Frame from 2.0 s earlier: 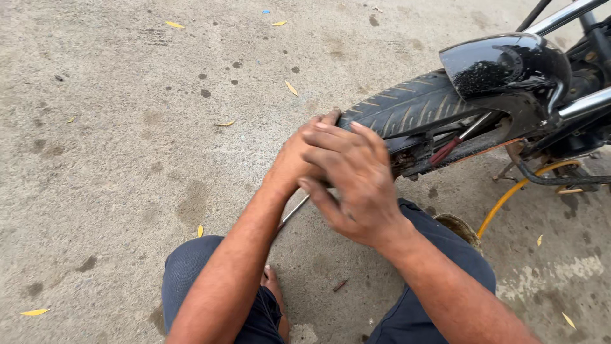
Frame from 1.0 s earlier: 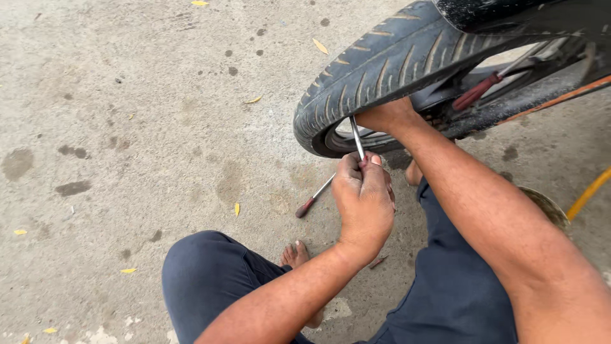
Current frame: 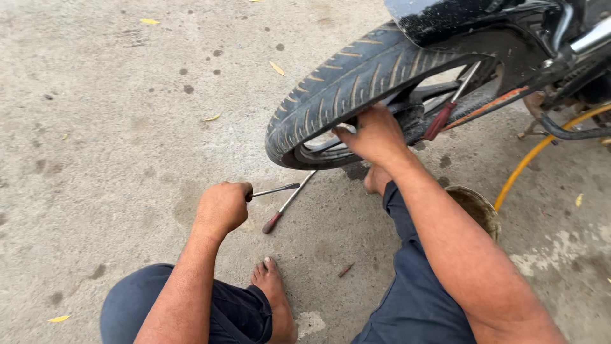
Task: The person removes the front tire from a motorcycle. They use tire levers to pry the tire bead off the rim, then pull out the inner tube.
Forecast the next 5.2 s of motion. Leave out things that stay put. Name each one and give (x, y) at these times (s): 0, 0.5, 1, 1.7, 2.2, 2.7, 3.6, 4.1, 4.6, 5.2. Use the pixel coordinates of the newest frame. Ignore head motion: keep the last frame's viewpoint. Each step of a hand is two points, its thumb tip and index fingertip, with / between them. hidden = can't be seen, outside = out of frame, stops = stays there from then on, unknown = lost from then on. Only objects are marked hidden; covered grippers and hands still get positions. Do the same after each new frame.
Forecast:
red-handled tire lever: (263, 193) (278, 199) (272, 187) stops
red-handled tire lever: (453, 101) (453, 107) (419, 113) (390, 123) (377, 106) (388, 173) (382, 180) (358, 174) (294, 161) (283, 164)
motorcycle front wheel with black tire: (387, 105) (390, 105) (378, 106) (357, 116) (352, 120) (356, 125) (379, 105) (371, 93) (376, 99) (377, 106)
left hand: (244, 199)/(250, 198) (290, 181)/(270, 161) (294, 156)/(265, 109) (292, 163)/(266, 114) (293, 169)/(266, 117) (312, 155)/(285, 98) (301, 153)/(274, 122) (302, 143)/(278, 117) (311, 146)/(288, 100) (319, 146)/(285, 103)
right hand: (343, 124)/(349, 112) (441, 113)/(451, 109) (402, 124)/(405, 124) (409, 124)/(413, 121) (376, 106)/(402, 96) (359, 179)/(380, 177) (394, 202)/(390, 196) (370, 196)/(369, 175) (270, 185)/(293, 168) (249, 172)/(250, 154)

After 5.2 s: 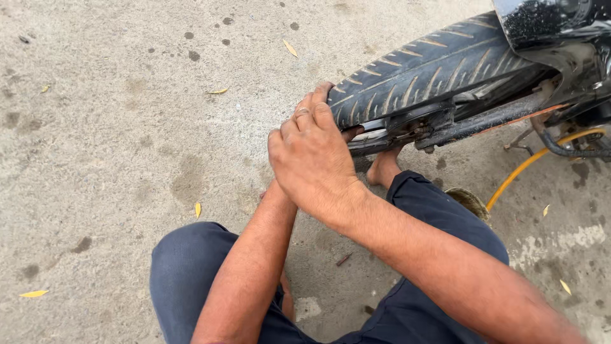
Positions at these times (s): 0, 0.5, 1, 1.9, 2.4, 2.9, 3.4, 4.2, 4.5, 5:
red-handled tire lever: (334, 147) (324, 149) (311, 150) (305, 153) (302, 148) (312, 139) (305, 157) (351, 141) (331, 154) (324, 167)
motorcycle front wheel with black tire: (430, 96) (412, 95) (422, 87) (407, 91) (407, 91) (407, 91) (427, 93) (408, 99) (408, 99) (427, 101)
left hand: (356, 132)/(327, 84) (315, 109)/(308, 108) (310, 165)/(303, 162) (319, 148)/(319, 141) (314, 141)/(322, 134) (325, 145)/(328, 127) (305, 152)/(310, 172) (362, 132)/(361, 138) (342, 156)/(337, 159) (325, 175)/(318, 173)
right hand: (281, 154)/(284, 134) (328, 195)/(347, 191) (395, 125)/(403, 107) (189, 300)/(197, 279) (179, 273)/(187, 260) (235, 175)/(242, 166) (394, 120)/(405, 98) (356, 98)/(358, 79) (361, 100)/(361, 91) (377, 103)/(382, 90)

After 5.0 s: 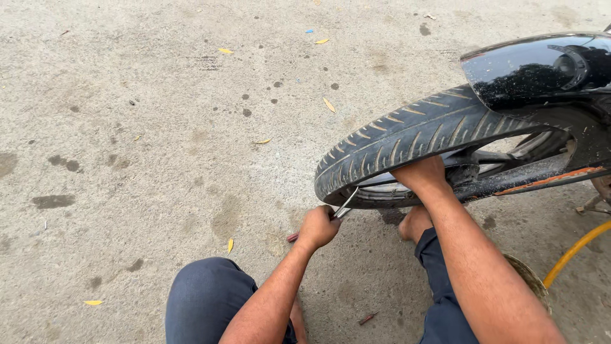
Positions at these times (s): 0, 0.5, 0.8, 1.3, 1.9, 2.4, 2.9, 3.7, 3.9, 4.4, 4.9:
red-handled tire lever: (339, 210) (374, 200) (417, 203) (426, 226) (435, 226) (427, 214) (414, 212) (406, 225) (380, 234) (331, 253) (360, 291)
motorcycle front wheel with black tire: (439, 153) (429, 162) (429, 162) (405, 173) (414, 154) (420, 151) (430, 157) (439, 177) (446, 182) (417, 150) (423, 160)
left hand: (341, 219)/(335, 216) (380, 212)/(369, 200) (336, 205)/(315, 178) (331, 205)/(314, 169) (348, 174)/(323, 140) (367, 163)/(342, 125) (372, 194)/(353, 147) (370, 220)/(359, 160) (378, 223)/(373, 158) (331, 181)/(309, 134) (348, 182)/(327, 140)
right hand: (387, 153)/(394, 141) (374, 189)/(371, 201) (414, 182)/(404, 193) (424, 227)/(431, 235) (425, 233)/(430, 224) (428, 231)/(434, 214) (419, 239)/(418, 215) (399, 231)/(408, 219) (364, 226)/(366, 225) (334, 279)/(336, 274) (359, 308)/(362, 293)

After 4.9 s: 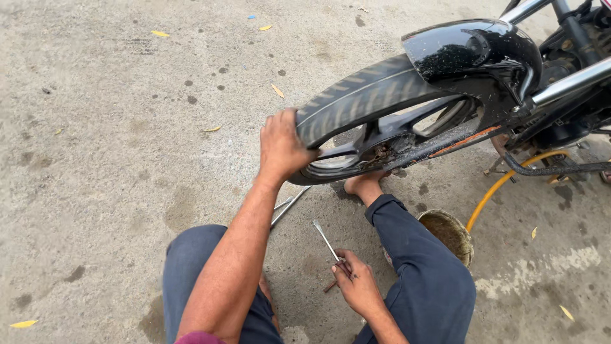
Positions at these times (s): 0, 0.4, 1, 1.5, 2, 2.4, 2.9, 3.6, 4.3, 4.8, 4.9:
red-handled tire lever: (334, 253) (345, 247) (390, 189) (385, 178) (379, 166) (322, 204) (288, 227) (405, 204) (385, 188) (308, 219) (299, 223)
motorcycle front wheel with black tire: (382, 129) (389, 127) (385, 123) (387, 147) (394, 123) (402, 129) (390, 137) (384, 126) (386, 133) (410, 140) (413, 146)
left hand: (318, 151)/(297, 111) (316, 158)/(295, 117) (344, 150)/(326, 106) (364, 177)/(341, 137) (355, 157)/(333, 106) (364, 173)/(343, 107) (355, 172)/(335, 112) (358, 158)/(342, 106) (357, 169)/(344, 112) (385, 185)/(366, 116) (387, 189)/(370, 120)
right hand: (335, 268)/(336, 255) (342, 258)/(344, 245) (393, 213)/(396, 194) (375, 199)/(383, 193) (378, 182)/(386, 172) (351, 172)/(356, 165) (353, 178)/(356, 177) (408, 226)/(412, 205) (386, 198)/(395, 184) (344, 179)/(350, 171) (344, 185)/(348, 177)

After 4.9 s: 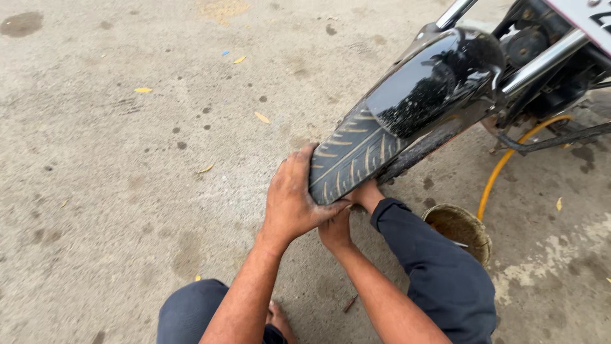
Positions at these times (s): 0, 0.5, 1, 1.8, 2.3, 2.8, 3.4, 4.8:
red-handled tire lever: (289, 252) (266, 271) (371, 236) (340, 193) (353, 202) (310, 274) (323, 293) (323, 293)
motorcycle front wheel with black tire: (358, 158) (363, 166) (364, 167) (319, 144) (330, 136) (327, 136) (325, 142) (328, 138)
left hand: (347, 204)/(311, 144) (311, 212)/(274, 166) (337, 187)/(308, 142) (320, 187)/(300, 128) (325, 193)/(308, 130) (312, 174)/(280, 123) (275, 155)/(237, 128) (304, 199)/(303, 197)
right hand: (323, 204)/(327, 194) (351, 200)/(356, 204) (373, 253)/(375, 232) (338, 207)/(342, 199) (353, 212)/(360, 203) (312, 283)/(318, 285) (300, 229)/(311, 198) (304, 213)/(307, 214)

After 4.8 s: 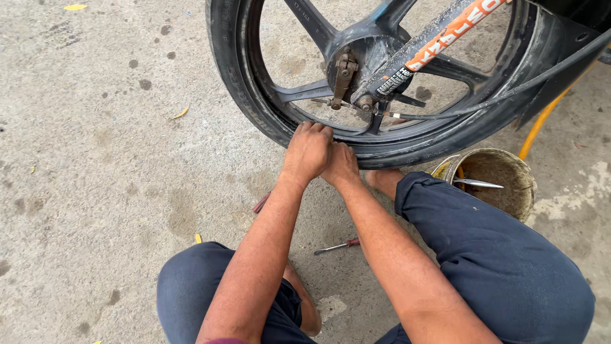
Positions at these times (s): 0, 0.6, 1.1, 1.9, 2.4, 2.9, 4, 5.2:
motorcycle front wheel with black tire: (372, 62) (378, 63) (386, 57) (374, 62) (393, 73) (393, 73) (375, 62) (376, 58)
gray rubber inner tube: hidden hidden hidden (351, 137) (350, 151) (430, 289) (313, 205) (292, 206)
left hand: (326, 142)/(324, 140) (327, 137)/(323, 137) (336, 133)/(333, 132) (337, 141)/(336, 139) (348, 158)/(345, 154) outside (279, 96)/(244, 96) (268, 70)/(220, 46)
right hand: (323, 155)/(326, 156) (334, 164)/(332, 156) (340, 132)/(343, 128) (349, 137)/(349, 132) (361, 156)/(360, 152) (450, 337)/(461, 343) (411, 170)/(419, 130) (363, 243)/(378, 240)

